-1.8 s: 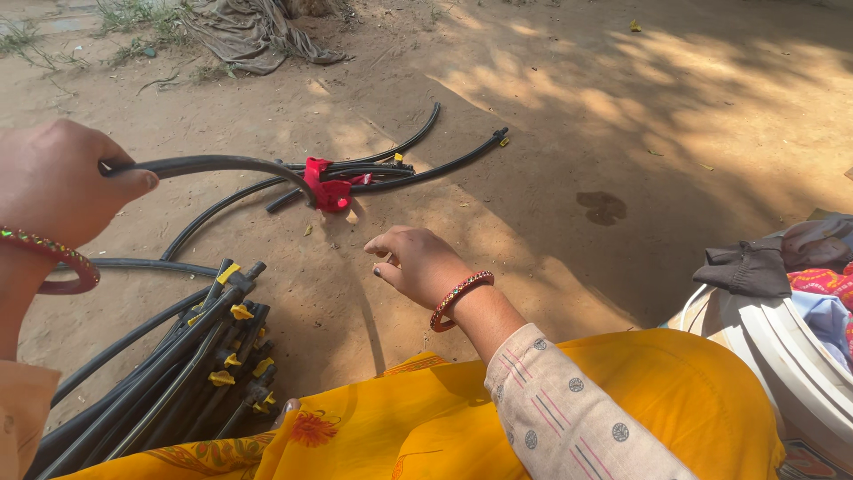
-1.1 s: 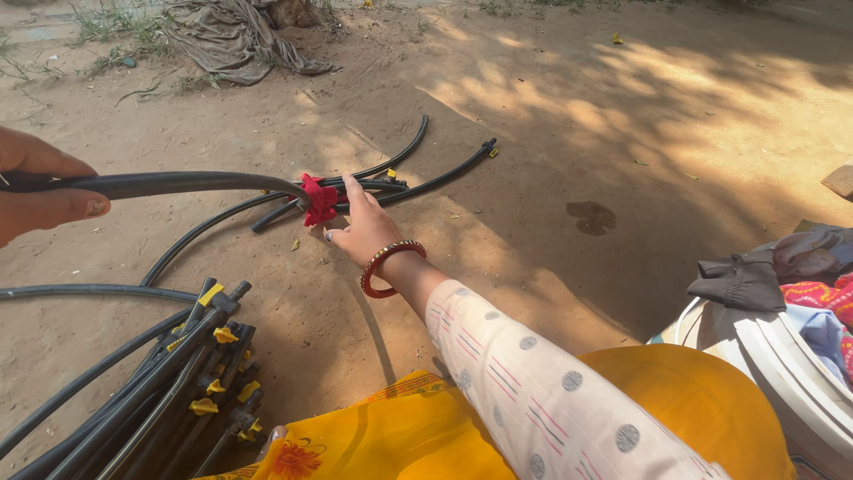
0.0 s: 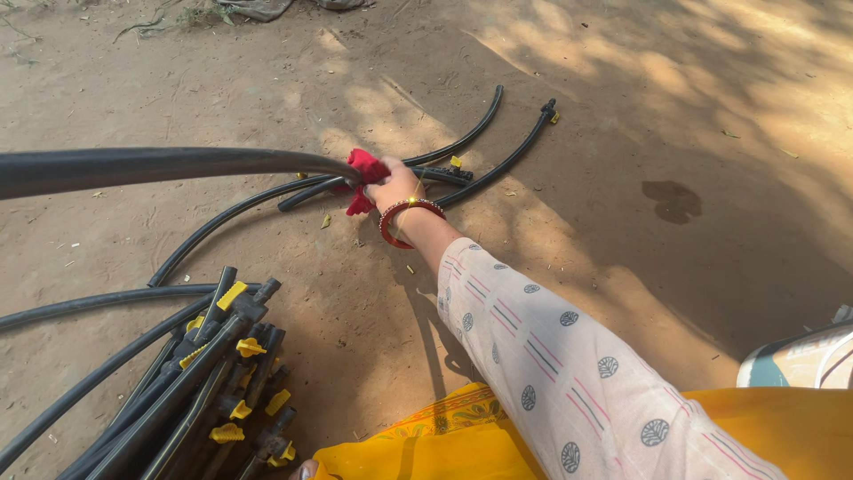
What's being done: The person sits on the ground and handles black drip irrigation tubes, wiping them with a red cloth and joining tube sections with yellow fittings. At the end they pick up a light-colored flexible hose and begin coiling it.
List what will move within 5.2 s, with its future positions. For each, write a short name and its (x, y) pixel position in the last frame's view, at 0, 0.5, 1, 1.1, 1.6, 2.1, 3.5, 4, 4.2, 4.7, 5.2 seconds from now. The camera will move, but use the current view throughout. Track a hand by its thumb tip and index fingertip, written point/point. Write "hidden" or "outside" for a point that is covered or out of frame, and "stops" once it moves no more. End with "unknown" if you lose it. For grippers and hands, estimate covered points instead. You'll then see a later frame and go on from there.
black irrigation tube with yellow valve: hidden hidden hidden (116, 207) (63, 212) (15, 64) (72, 173) (121, 242) (128, 249) (216, 355) (247, 335)
red cloth: (364, 176) (358, 189) (380, 195) (378, 195) (380, 157) (424, 184) stops
right hand: (366, 187)/(389, 156) (371, 203)/(374, 199) (396, 204)/(401, 198) (400, 207)/(404, 203) (401, 139)/(416, 131) outside/(462, 21) (642, 15)/outside (596, 135)/(569, 122) (561, 160)/(552, 150) (502, 222)/(508, 201) (480, 258)/(501, 229)

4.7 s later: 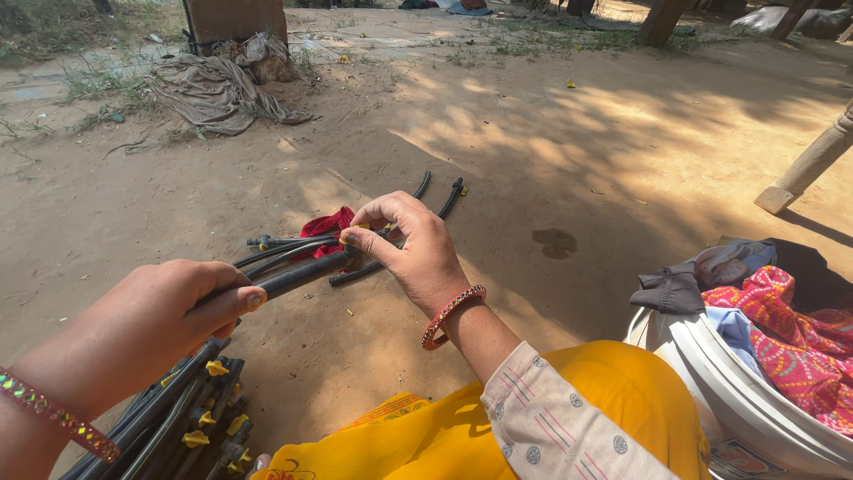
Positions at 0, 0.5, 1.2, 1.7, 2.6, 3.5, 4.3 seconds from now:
black irrigation tube with yellow valve: (220, 301) (233, 297) (216, 326) (199, 297) (194, 299) (195, 303) (158, 291)
left hand: (261, 298)/(229, 329) (264, 309)/(231, 320) (301, 309)/(270, 307) (256, 303)/(225, 309) (248, 309)/(220, 313) (259, 310)/(219, 321) (259, 305)/(247, 293)
right hand: (349, 234)/(356, 227) (345, 254)/(359, 242) (367, 239)/(377, 245) (345, 265)/(349, 244) (358, 267)/(348, 239) (357, 267)/(350, 247) (326, 277)/(305, 241)

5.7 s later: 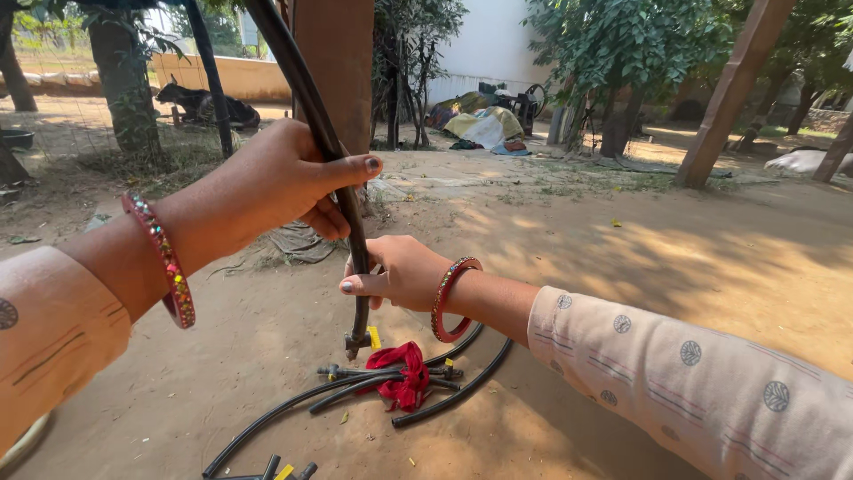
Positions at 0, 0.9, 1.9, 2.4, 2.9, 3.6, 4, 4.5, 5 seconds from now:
black irrigation tube with yellow valve: (331, 149) (346, 224) (355, 304) (309, 293) (356, 239) (362, 302) (333, 280) (309, 242) (273, 228)
left hand: (371, 169)/(356, 190) (369, 207)/(356, 212) (338, 223)/(337, 260) (318, 233)/(323, 246) (323, 243)/(312, 269) (323, 317)/(331, 274) (296, 286)/(322, 266) (297, 209)/(307, 233) (284, 246)/(279, 246)
right hand: (342, 288)/(355, 284) (362, 326)/(363, 314) (355, 303)/(346, 300) (346, 334)/(348, 321) (417, 328)/(427, 325) (412, 345)/(429, 344) (406, 326)/(422, 333) (388, 326)/(401, 322) (394, 351)/(396, 316)

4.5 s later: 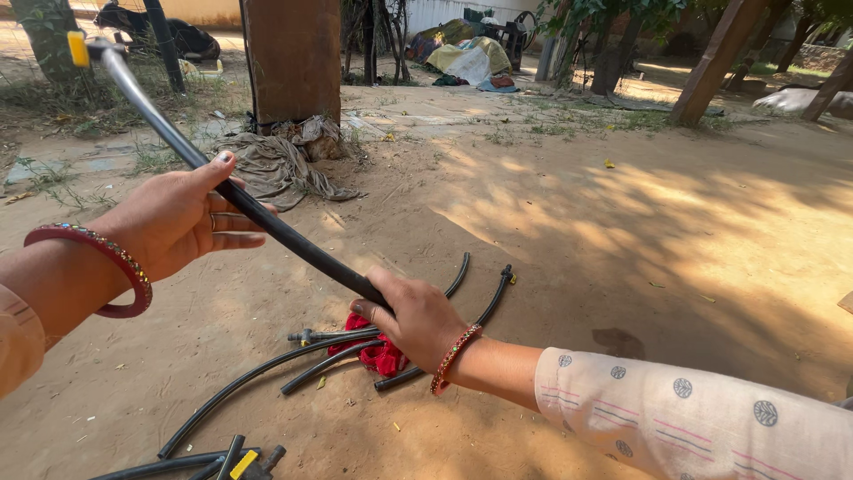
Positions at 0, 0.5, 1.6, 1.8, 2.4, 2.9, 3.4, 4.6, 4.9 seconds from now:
black irrigation tube with yellow valve: (247, 204) (197, 185) (179, 283) (196, 284) (148, 270) (122, 270) (120, 266) (165, 252) (172, 241)
left hand: (226, 160)/(245, 192) (214, 208)/(209, 208) (226, 287)/(192, 301) (272, 284)/(247, 298) (243, 284)/(214, 289) (226, 308)/(191, 300) (236, 319)/(209, 301) (306, 298)/(274, 289) (301, 305)/(272, 284)
right hand: (355, 307)/(371, 300) (364, 332)/(366, 289) (351, 276)/(352, 266) (337, 265)/(338, 240) (323, 279)/(330, 261) (315, 307)/(307, 283) (310, 325)/(311, 307) (362, 275)/(379, 310) (361, 325)/(383, 324)

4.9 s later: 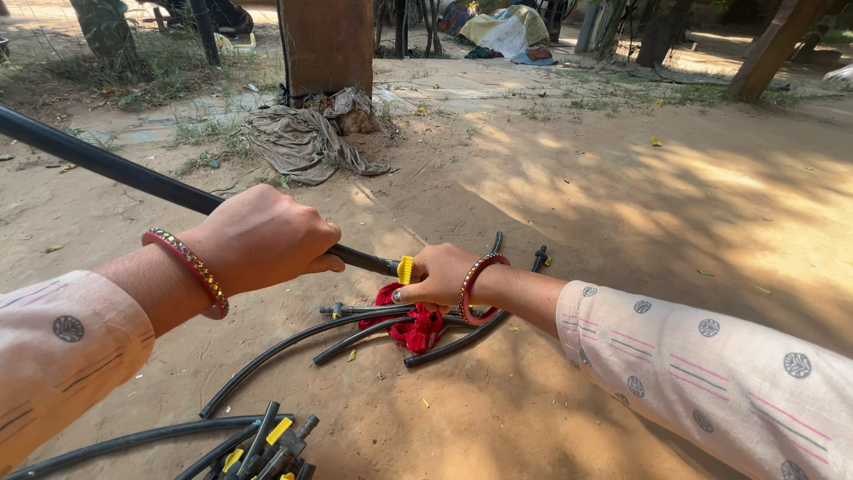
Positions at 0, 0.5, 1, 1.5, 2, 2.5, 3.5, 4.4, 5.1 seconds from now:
black irrigation tube with yellow valve: (207, 203) (234, 194) (260, 204) (246, 216) (163, 222) (28, 296) outside outside outside
left hand: (338, 275)/(307, 251) (340, 291)/(322, 269) (374, 295)/(350, 276) (348, 296)/(326, 270) (342, 279)/(314, 255) (299, 295)/(294, 281) outside outside (228, 449)/(278, 365)
right hand: (398, 298)/(420, 298) (401, 331)/(418, 333) (429, 297)/(433, 301) (400, 330)/(403, 297) (371, 291)/(373, 284) (359, 289)/(362, 279) outside/(280, 442) outside/(278, 445) (426, 435)/(392, 400)

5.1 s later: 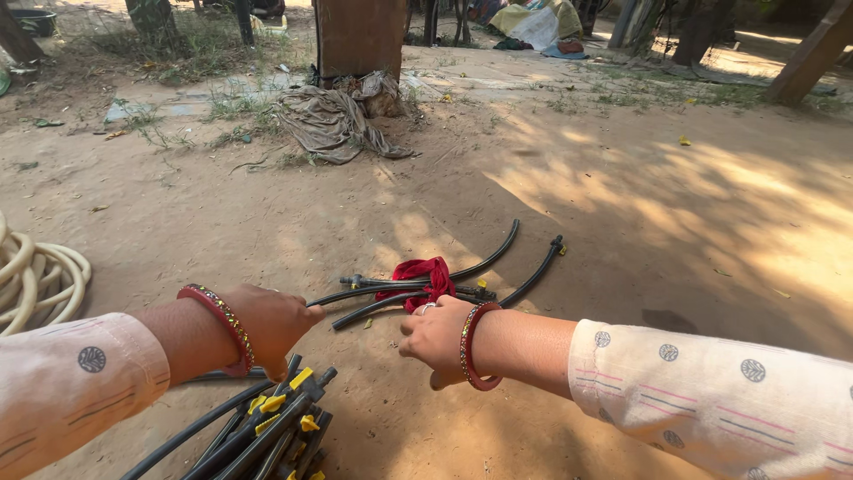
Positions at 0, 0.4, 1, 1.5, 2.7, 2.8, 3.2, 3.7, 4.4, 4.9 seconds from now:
curved black irrigation tube with yellow valve: (349, 295) (349, 295) (349, 295) (349, 295) (349, 295) (349, 295) (349, 295) (349, 295) (363, 274) (377, 253)
left hand: (272, 384)/(314, 321) (305, 352)/(353, 275) (364, 319)/(406, 260) (375, 309)/(413, 264) (372, 354)/(396, 311) (369, 357)/(391, 315) (355, 328)/(369, 291) (300, 334)/(293, 297) (301, 350)/(300, 318) (312, 303)/(316, 301)
right hand: (441, 389)/(412, 359) (482, 384)/(457, 352) (538, 356)/(513, 330) (547, 334)/(508, 299) (501, 391)/(476, 350) (491, 392)/(463, 357) (480, 348)/(452, 316) (491, 327)/(482, 296) (477, 295)/(478, 292) (489, 274)/(488, 272)

